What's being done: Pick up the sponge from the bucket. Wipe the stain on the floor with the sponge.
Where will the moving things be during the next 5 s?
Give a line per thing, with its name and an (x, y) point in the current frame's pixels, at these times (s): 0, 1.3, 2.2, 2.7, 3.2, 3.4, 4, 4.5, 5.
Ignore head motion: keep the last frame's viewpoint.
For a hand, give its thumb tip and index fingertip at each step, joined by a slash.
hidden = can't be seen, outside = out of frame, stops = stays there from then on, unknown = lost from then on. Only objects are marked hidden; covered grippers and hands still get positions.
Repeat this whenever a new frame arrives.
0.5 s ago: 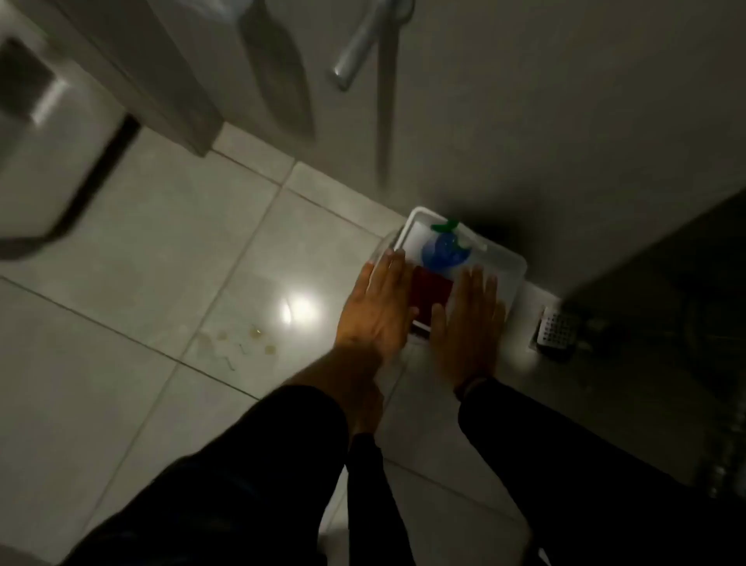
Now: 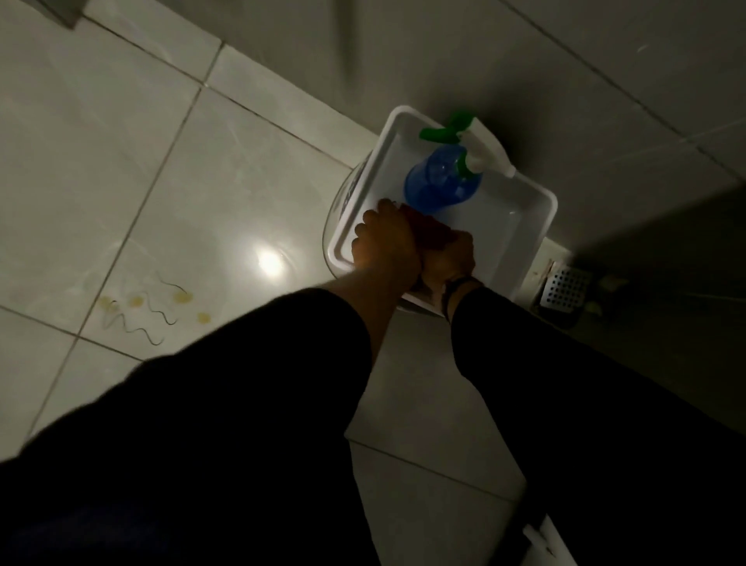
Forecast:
red sponge cloth: (424, 233) (102, 292) (182, 382) (192, 300) (127, 272) (162, 318) (115, 283) (202, 329) (188, 366)
left hand: (412, 231)/(392, 216) (112, 379)/(78, 369) stops
right hand: (417, 245)/(422, 241) (111, 304)/(98, 275) (192, 384)/(164, 365) (191, 306)/(190, 274) (133, 290)/(122, 256) (166, 318)/(149, 292) (112, 295)/(99, 261) (203, 334)/(196, 313) (193, 364)/(174, 345)

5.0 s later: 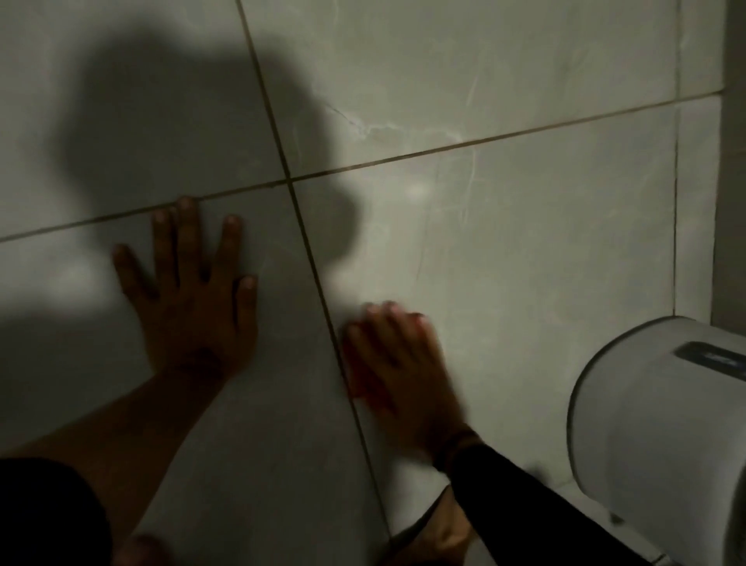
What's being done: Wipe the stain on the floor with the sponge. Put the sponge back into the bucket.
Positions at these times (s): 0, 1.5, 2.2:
red sponge cloth: (373, 364) outside outside
left hand: (244, 279)/(219, 217) outside outside
right hand: (366, 359)/(366, 311) outside outside

